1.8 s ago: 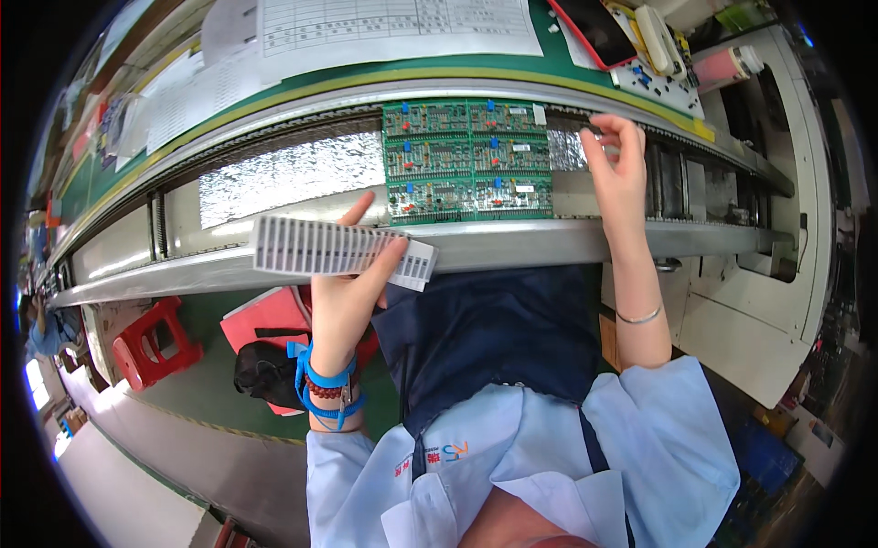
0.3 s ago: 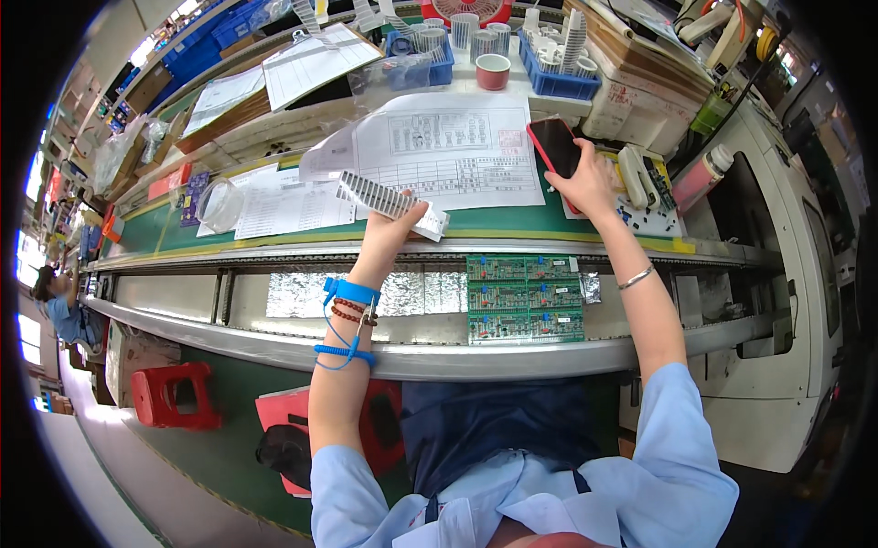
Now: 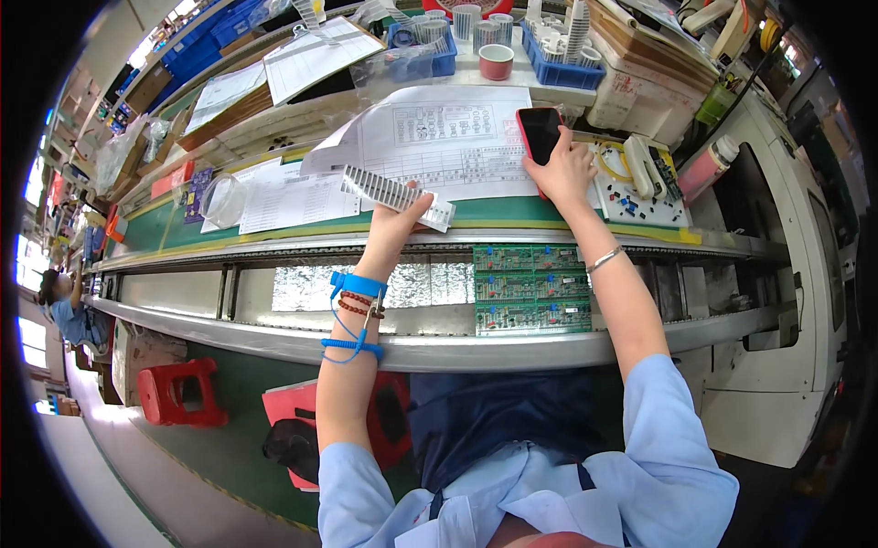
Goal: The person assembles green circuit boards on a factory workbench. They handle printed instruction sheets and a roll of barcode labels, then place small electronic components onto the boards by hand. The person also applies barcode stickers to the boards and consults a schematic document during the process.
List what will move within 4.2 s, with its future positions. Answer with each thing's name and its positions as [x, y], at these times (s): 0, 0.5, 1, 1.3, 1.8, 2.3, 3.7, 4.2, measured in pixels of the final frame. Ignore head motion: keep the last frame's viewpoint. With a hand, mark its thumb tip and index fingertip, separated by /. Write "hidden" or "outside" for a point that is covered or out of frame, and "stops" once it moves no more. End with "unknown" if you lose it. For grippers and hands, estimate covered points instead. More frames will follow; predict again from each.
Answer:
barcode label sheet: [394, 196] [446, 319] [455, 349] [457, 351] [455, 364] [423, 360] [414, 363] [414, 362]
smartphone in red case: [543, 141] [550, 194] stops
left hand: [428, 197]/[414, 182] [491, 323]/[491, 315] [489, 356]/[485, 351] [486, 360]/[483, 345] [488, 368]/[486, 358] [468, 357]/[462, 349] stops
right hand: [524, 159]/[564, 128] [511, 334]/[517, 332] [509, 374]/[518, 373] [511, 371]/[521, 371] [514, 369]/[514, 356] [530, 315]/[535, 295] [523, 268]/[529, 254] [523, 252]/[533, 243]

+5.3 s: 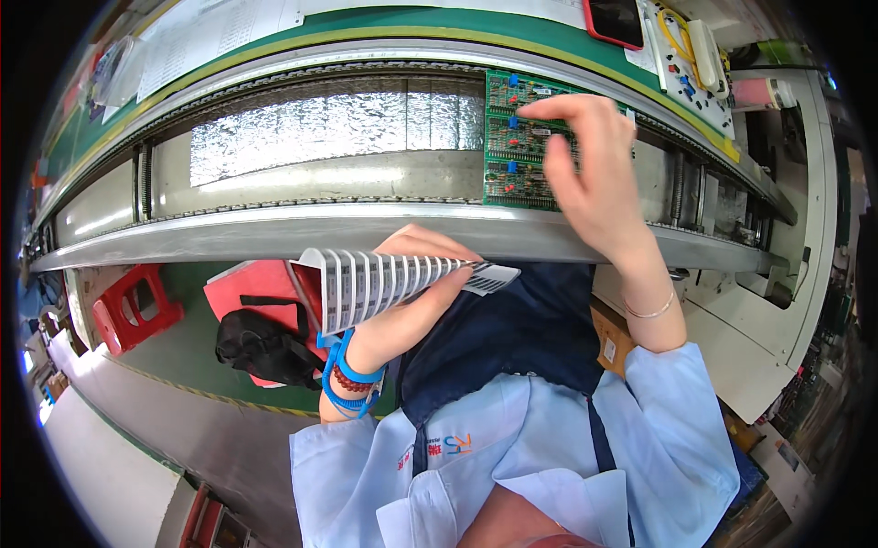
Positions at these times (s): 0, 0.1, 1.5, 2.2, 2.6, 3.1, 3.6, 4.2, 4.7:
barcode label sheet: [395, 281] [402, 264] [457, 234] [449, 237] [453, 236] [471, 233] [481, 231] [484, 230] [456, 234]
green circuit board panel: [551, 141] [561, 144] [555, 145] [569, 146] [573, 146] [582, 147] [588, 148] [578, 149] [579, 148]
left hand: [461, 269]/[457, 259] [463, 263]/[456, 229] [499, 256]/[468, 190] [501, 261]/[465, 180] [505, 261]/[472, 178] [525, 271]/[492, 180] [536, 271]/[505, 181] [523, 263]/[504, 185] [499, 251]/[483, 186]
right hand: [555, 141]/[541, 114] [629, 158]/[626, 133] [622, 220]/[623, 205] [636, 219]/[639, 204] [639, 219]/[644, 203] [650, 219]/[653, 204] [656, 219]/[658, 206] [640, 221]/[641, 205] [650, 219]/[650, 201]

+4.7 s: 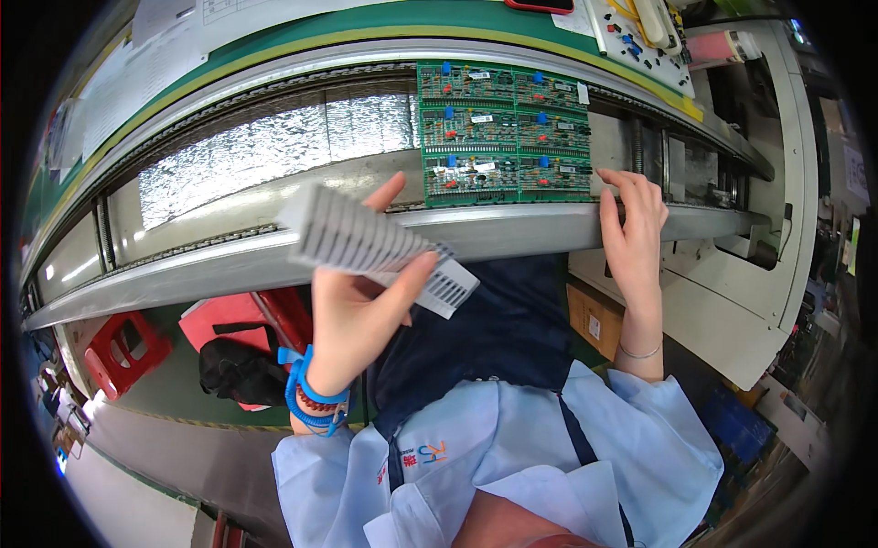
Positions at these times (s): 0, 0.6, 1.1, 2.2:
barcode label sheet: [377, 247] [282, 251] [278, 255] [284, 247]
left hand: [425, 259]/[402, 190] [356, 226]/[338, 211] [369, 235]/[352, 217] [367, 230]/[351, 208]
right hand: [607, 195]/[605, 175] [574, 175]/[578, 169] [584, 160]/[590, 156] [576, 165]/[577, 158]

